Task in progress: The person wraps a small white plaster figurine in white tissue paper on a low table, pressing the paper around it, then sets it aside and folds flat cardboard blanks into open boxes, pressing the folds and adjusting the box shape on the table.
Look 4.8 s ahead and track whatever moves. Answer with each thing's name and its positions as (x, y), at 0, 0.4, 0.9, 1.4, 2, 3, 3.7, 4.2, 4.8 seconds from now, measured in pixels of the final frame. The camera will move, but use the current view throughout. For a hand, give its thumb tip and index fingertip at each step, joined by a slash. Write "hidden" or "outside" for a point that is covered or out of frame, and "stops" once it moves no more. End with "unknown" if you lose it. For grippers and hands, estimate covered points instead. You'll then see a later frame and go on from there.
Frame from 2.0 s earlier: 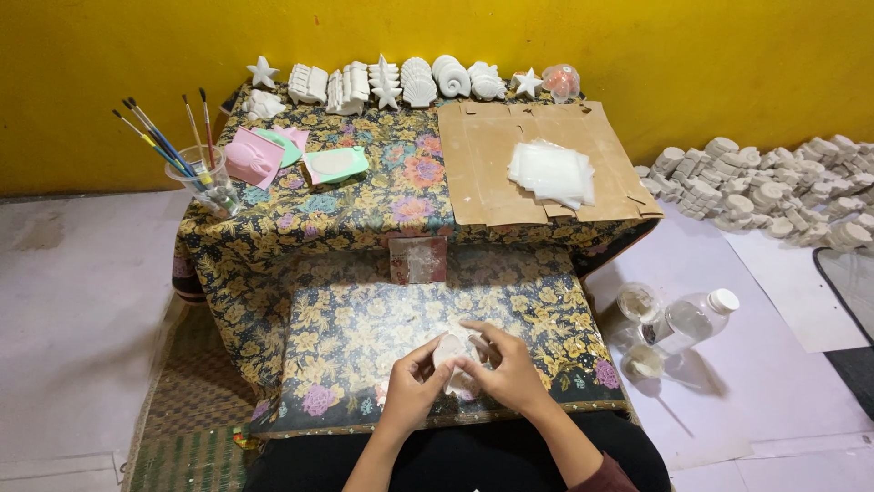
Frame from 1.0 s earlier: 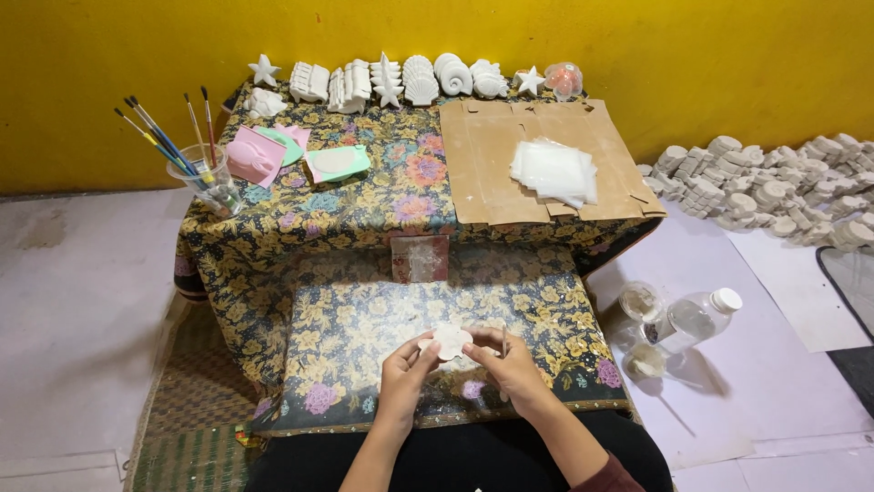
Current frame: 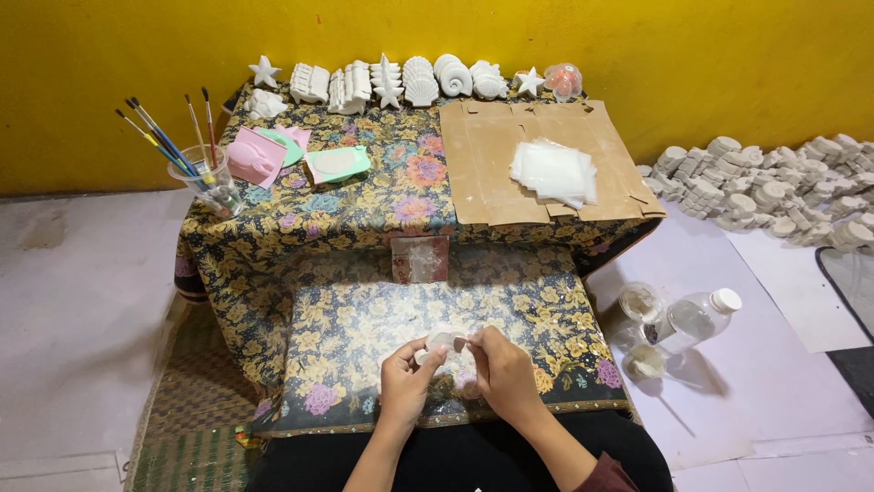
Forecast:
white plaster fish figurine: (438, 347) (440, 348) (447, 349) (435, 348) (431, 344) (460, 361) (447, 346) stops
thin white carving tool: (470, 342) (470, 345) (493, 336) (475, 353) (461, 355) (488, 333) (480, 347) (469, 351) (470, 353)
left hand: (444, 352)/(439, 341) (442, 351)/(441, 344) (443, 355)/(436, 343) (437, 354)/(443, 357) (432, 349)/(437, 354) (459, 370)/(465, 369) (436, 348)/(439, 344) (437, 353)/(436, 350) (438, 355)/(438, 351)
right hand: (471, 347)/(474, 346) (472, 351)/(474, 349) (471, 336)/(468, 325) (452, 356)/(451, 367) (462, 366)/(466, 362) (478, 331)/(471, 332) (465, 350)/(483, 317) (463, 355)/(466, 359) (467, 362)/(468, 361)

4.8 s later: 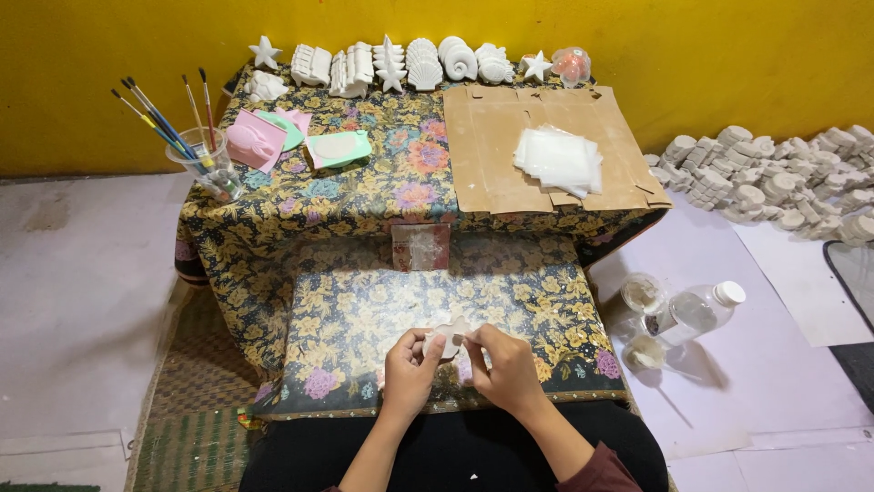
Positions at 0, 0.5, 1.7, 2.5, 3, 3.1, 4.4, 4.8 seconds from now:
thin white carving tool: (472, 339) (475, 334) (482, 340) (487, 326) (470, 340) (476, 328) (481, 337) (492, 326)
left hand: (441, 341)/(441, 337) (433, 331)/(445, 333) (444, 341)/(440, 335) (456, 348)/(455, 341) stops
right hand: (469, 349)/(470, 347) (475, 343)/(472, 334) (475, 339)/(477, 337) (467, 327)/(473, 311) (471, 348)/(470, 341) (472, 340)/(473, 333) (473, 336)/(479, 337) (481, 324)/(486, 331)

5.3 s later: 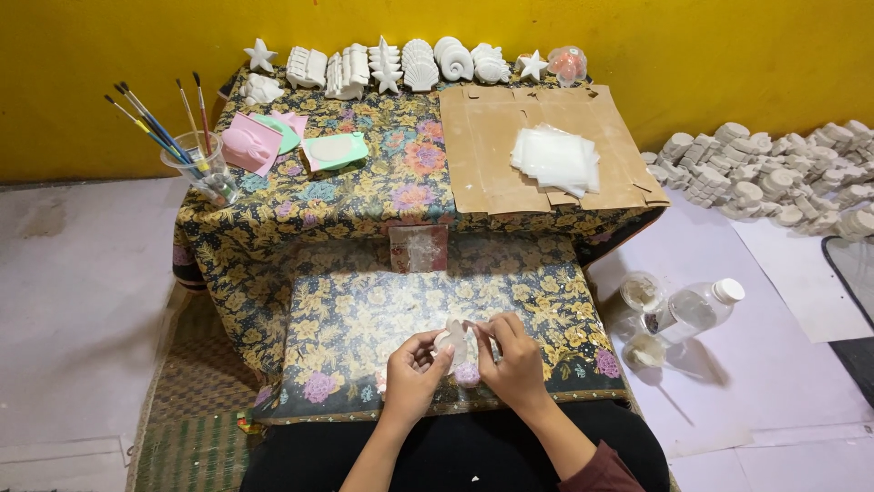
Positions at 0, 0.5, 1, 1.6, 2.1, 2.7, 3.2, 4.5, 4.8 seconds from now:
white plaster fish figurine: (453, 342) (455, 341) (447, 339) (445, 348) (450, 343) (435, 350) (433, 347) (445, 347) (447, 347)
thin white carving tool: (483, 333) (488, 329) (480, 343) (483, 349) (485, 340) (461, 342) (460, 341) (471, 342) (475, 340)
left hand: (450, 353)/(447, 336) (451, 353)/(447, 338) (448, 346)/(438, 324) (429, 329)/(421, 312) (450, 354)/(448, 343) (446, 358)/(435, 327) (444, 354)/(432, 323) (449, 353)/(446, 331) (449, 356)/(445, 332)
right hand: (479, 334)/(482, 331) (480, 328)/(483, 327) (453, 349)/(455, 329) (461, 354)/(456, 339) (462, 341)/(471, 307) (461, 349)/(461, 341) (461, 350)/(458, 342) (463, 346)/(462, 334) (465, 339)/(463, 333)

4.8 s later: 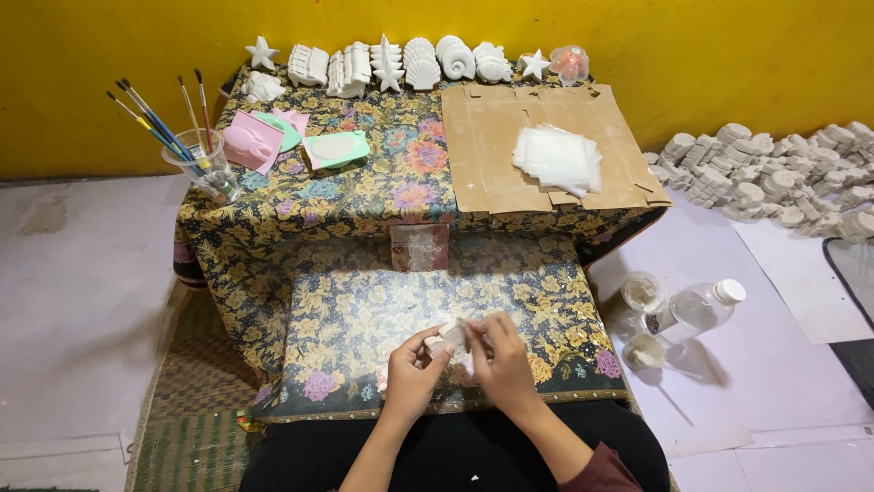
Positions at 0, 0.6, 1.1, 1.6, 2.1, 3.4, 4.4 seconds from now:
white plaster fish figurine: (449, 343) (451, 343) (455, 345) (454, 341) (454, 349) (455, 346) (436, 331)
thin white carving tool: (477, 336) (488, 336) (484, 334) (467, 348) (471, 340) (499, 319) (479, 344)
left hand: (451, 352)/(447, 329) (429, 334)/(445, 341) (448, 350)/(443, 335) (453, 357)/(447, 335) (459, 356)/(453, 340) (453, 353)/(450, 337) (437, 334)/(428, 322)
right hand: (467, 335)/(465, 329) (463, 339)/(459, 323) (474, 335)/(484, 322) (457, 349)/(460, 346) (464, 343)/(466, 332) (480, 323)/(480, 300) (452, 357)/(449, 332)

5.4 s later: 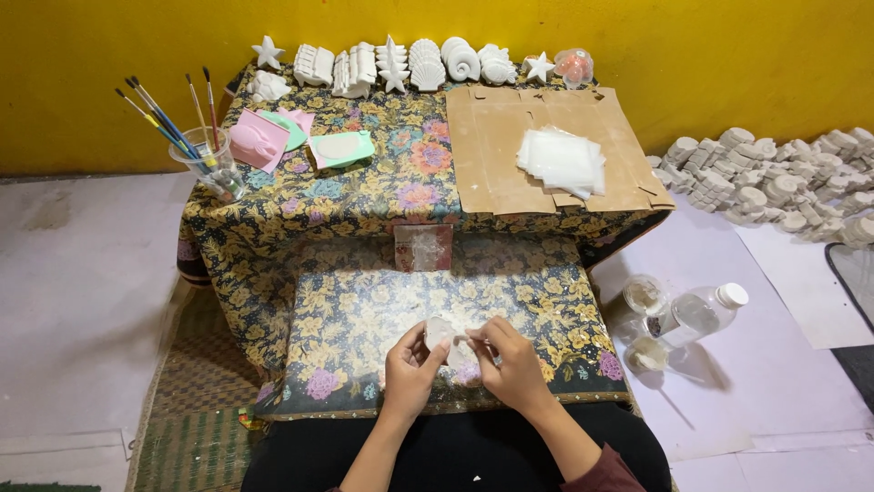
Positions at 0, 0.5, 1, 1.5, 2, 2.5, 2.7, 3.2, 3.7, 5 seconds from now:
thin white carving tool: (479, 342) (476, 345) (492, 331) (471, 345) (480, 341) (474, 344) (494, 321) (479, 340) (487, 330) (496, 324)
left hand: (445, 346)/(433, 321) (447, 349)/(438, 322) (440, 345)/(433, 331) (435, 338)/(437, 330) (441, 341)/(439, 333) (442, 342)/(440, 335) (440, 340)/(439, 329) (433, 336)/(434, 327) stops
right hand: (471, 345)/(469, 341) (471, 351)/(470, 350) (478, 328)/(477, 327) (460, 350)/(461, 337) (465, 335)/(466, 333) (462, 345)/(461, 338) (484, 315)/(486, 323) (465, 337)/(465, 331) (474, 327)/(477, 328) (468, 332)/(480, 312)

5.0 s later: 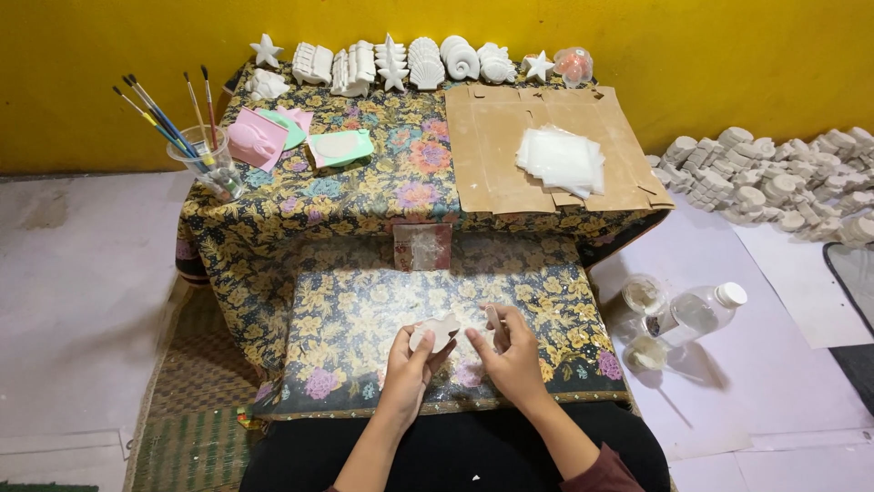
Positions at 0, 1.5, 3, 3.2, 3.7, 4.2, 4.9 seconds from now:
white plaster fish figurine: (434, 333) (431, 327) (429, 324) (433, 325) (384, 307) (363, 225) (413, 162)
thin white carving tool: (496, 324) (469, 335) hidden (513, 307) stops
left hand: (428, 332)/(435, 328) (421, 330)/(434, 325) (407, 325)/(425, 315) (409, 326)/(429, 314) (357, 322)/(358, 305) (369, 327)/(371, 318) (389, 333)/(396, 323)
right hand: (468, 332)/(480, 312) (468, 342)/(470, 332) (484, 314)/(496, 272) (460, 330)/(477, 274) (378, 325)/(382, 287) (363, 242)/(363, 216) (406, 178)/(421, 155)

